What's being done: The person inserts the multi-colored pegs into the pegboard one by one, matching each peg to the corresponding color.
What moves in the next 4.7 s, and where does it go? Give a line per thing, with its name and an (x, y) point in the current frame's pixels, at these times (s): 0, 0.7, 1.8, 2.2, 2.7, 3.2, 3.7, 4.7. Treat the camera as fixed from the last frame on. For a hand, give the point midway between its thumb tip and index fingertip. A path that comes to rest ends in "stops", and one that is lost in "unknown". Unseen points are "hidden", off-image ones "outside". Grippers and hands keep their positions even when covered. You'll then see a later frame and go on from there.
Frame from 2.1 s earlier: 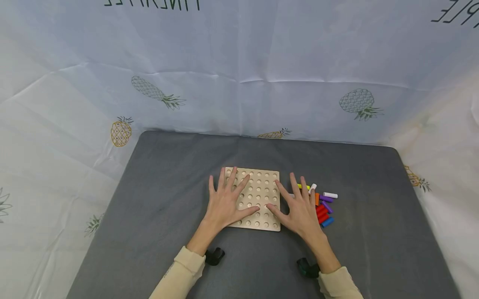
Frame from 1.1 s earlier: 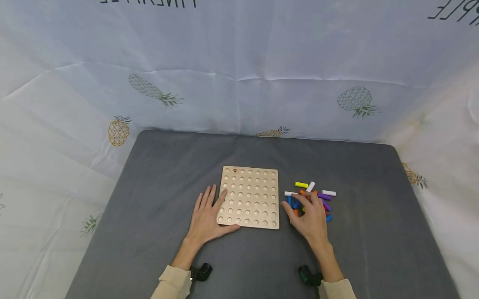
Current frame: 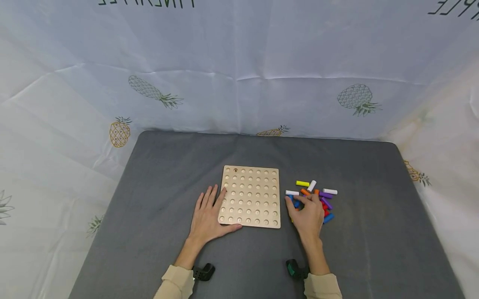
blue peg: (290, 199) (289, 199) (290, 196) (284, 192) (272, 182) (263, 174) (259, 168) (259, 169)
right hand: (292, 200) (290, 200) (288, 195) (281, 192) (271, 186) (262, 177) (259, 169) (258, 170)

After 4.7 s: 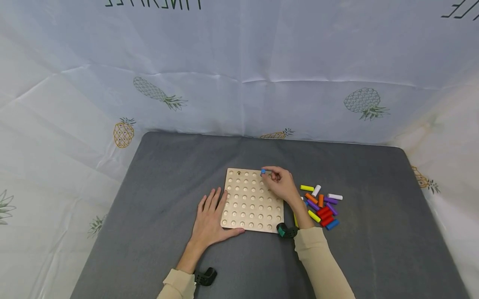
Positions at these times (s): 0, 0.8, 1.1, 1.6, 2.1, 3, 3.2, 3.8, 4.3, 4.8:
right hand: (262, 173) (262, 174) (262, 174) (262, 174) (262, 174) (275, 188) (279, 195) (299, 210) (303, 214) (304, 215)

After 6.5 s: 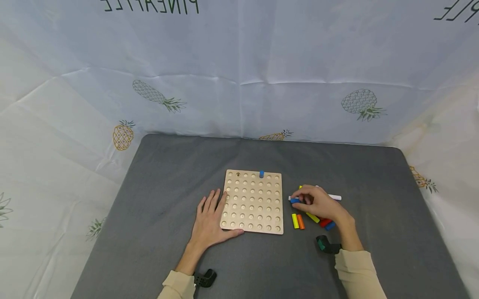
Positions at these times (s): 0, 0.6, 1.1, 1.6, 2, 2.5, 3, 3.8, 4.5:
blue peg: (295, 201) (289, 194) (281, 180) (276, 174) (272, 172) stops
right hand: (294, 207) (288, 199) (280, 185) (276, 177) (272, 175) stops

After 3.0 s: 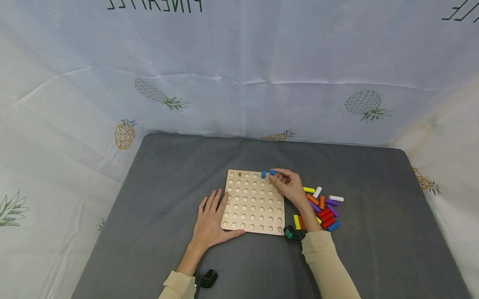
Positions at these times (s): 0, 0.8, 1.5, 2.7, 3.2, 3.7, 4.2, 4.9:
right hand: (272, 176) (271, 177) (271, 177) (277, 182) (287, 193) (300, 207) (318, 223) (335, 235)

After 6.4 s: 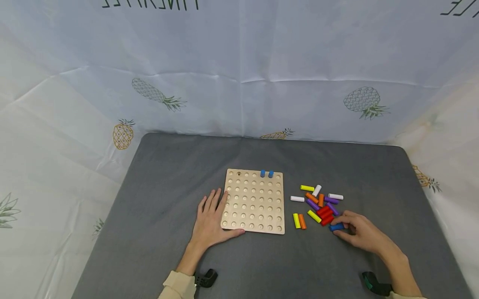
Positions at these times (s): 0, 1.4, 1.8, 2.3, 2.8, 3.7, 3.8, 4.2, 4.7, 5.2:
blue peg: (337, 227) (324, 213) (314, 203) (302, 193) (291, 180) (283, 175) (281, 174) stops
right hand: (335, 233) (325, 220) (316, 212) (304, 200) (291, 186) (282, 178) (281, 178) (278, 175) stops

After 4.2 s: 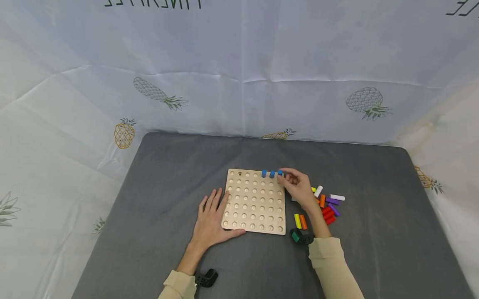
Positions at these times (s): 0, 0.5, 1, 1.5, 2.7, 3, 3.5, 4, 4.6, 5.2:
right hand: (280, 175) (279, 175) (279, 176) (278, 176) (289, 179) (290, 183) (292, 194) (295, 203) stops

